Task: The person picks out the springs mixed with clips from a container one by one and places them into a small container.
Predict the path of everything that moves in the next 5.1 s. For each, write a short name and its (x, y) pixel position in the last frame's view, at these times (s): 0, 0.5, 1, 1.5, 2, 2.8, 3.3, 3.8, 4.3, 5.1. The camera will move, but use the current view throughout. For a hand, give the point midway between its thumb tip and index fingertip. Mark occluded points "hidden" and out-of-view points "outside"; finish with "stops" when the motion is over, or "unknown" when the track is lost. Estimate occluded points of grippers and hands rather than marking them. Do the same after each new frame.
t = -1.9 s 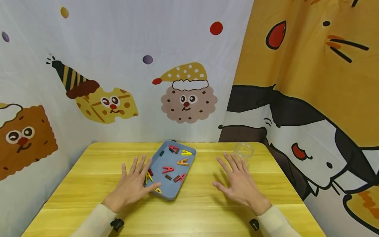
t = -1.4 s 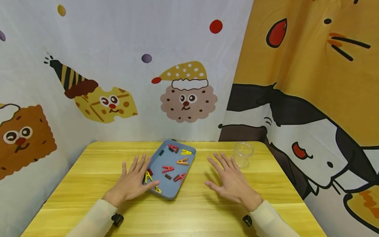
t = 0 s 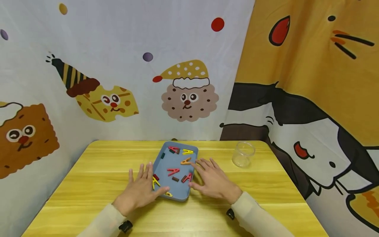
dark green spring: hidden (158, 190) (158, 190) (158, 190) (158, 190) (158, 190) (159, 189) (160, 189) (165, 189) (169, 190)
right hand: (190, 173) (194, 170) (195, 168) (185, 172) (170, 185) (162, 192) (163, 193) (162, 194) (166, 193) (170, 194)

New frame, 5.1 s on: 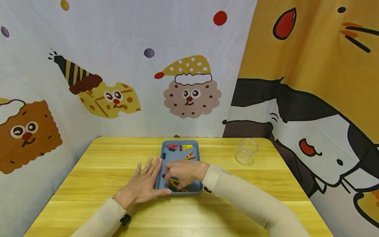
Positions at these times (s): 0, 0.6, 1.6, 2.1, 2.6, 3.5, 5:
dark green spring: (171, 187) (171, 186) (175, 177) (181, 169) (188, 165) (199, 160) (217, 149)
right hand: (172, 190) (172, 190) (176, 179) (182, 172) (189, 168) (200, 162) (219, 151)

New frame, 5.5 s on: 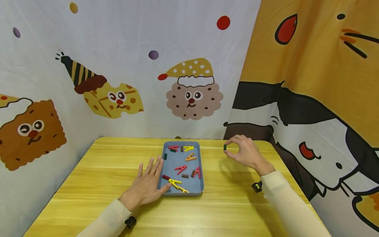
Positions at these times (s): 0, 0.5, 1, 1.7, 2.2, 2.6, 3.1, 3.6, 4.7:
dark green spring: (225, 147) (230, 145) (237, 144) (245, 143) (248, 145) (248, 146) (238, 161) stops
right hand: (226, 150) (232, 147) (239, 145) (248, 146) (251, 148) (251, 148) (250, 148) (250, 147) (243, 148)

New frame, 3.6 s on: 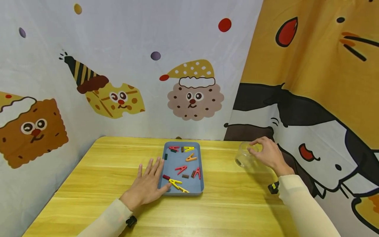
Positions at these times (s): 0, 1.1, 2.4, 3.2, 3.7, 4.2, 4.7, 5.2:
right hand: (251, 147) (243, 149) (229, 155) (211, 159) (196, 163) (183, 168) (177, 171) (171, 173)

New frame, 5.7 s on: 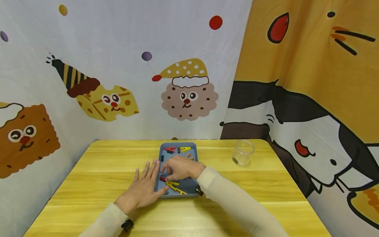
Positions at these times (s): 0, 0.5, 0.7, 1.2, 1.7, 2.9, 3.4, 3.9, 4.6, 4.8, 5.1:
red spring: (162, 179) (162, 179) (162, 178) (162, 178) (165, 176) (166, 170) (169, 166) (174, 166) (183, 164) (185, 164) (188, 165)
right hand: (164, 178) (162, 181) (162, 181) (164, 181) (166, 180) (165, 172) (169, 170) (173, 169) (182, 168) (184, 167) (187, 167)

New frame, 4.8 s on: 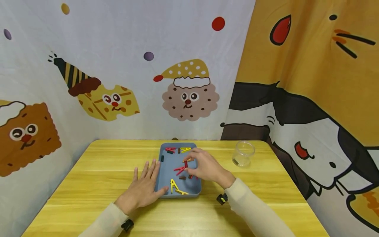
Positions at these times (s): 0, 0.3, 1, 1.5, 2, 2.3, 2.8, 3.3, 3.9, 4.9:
red spring: (186, 164) (188, 165) (198, 163) (208, 158) (219, 154) (224, 151) (231, 150) (239, 149) (244, 146) (247, 146)
right hand: (185, 167) (188, 167) (198, 166) (208, 161) (218, 157) (224, 154) (232, 152) (239, 150) (245, 148) (248, 148)

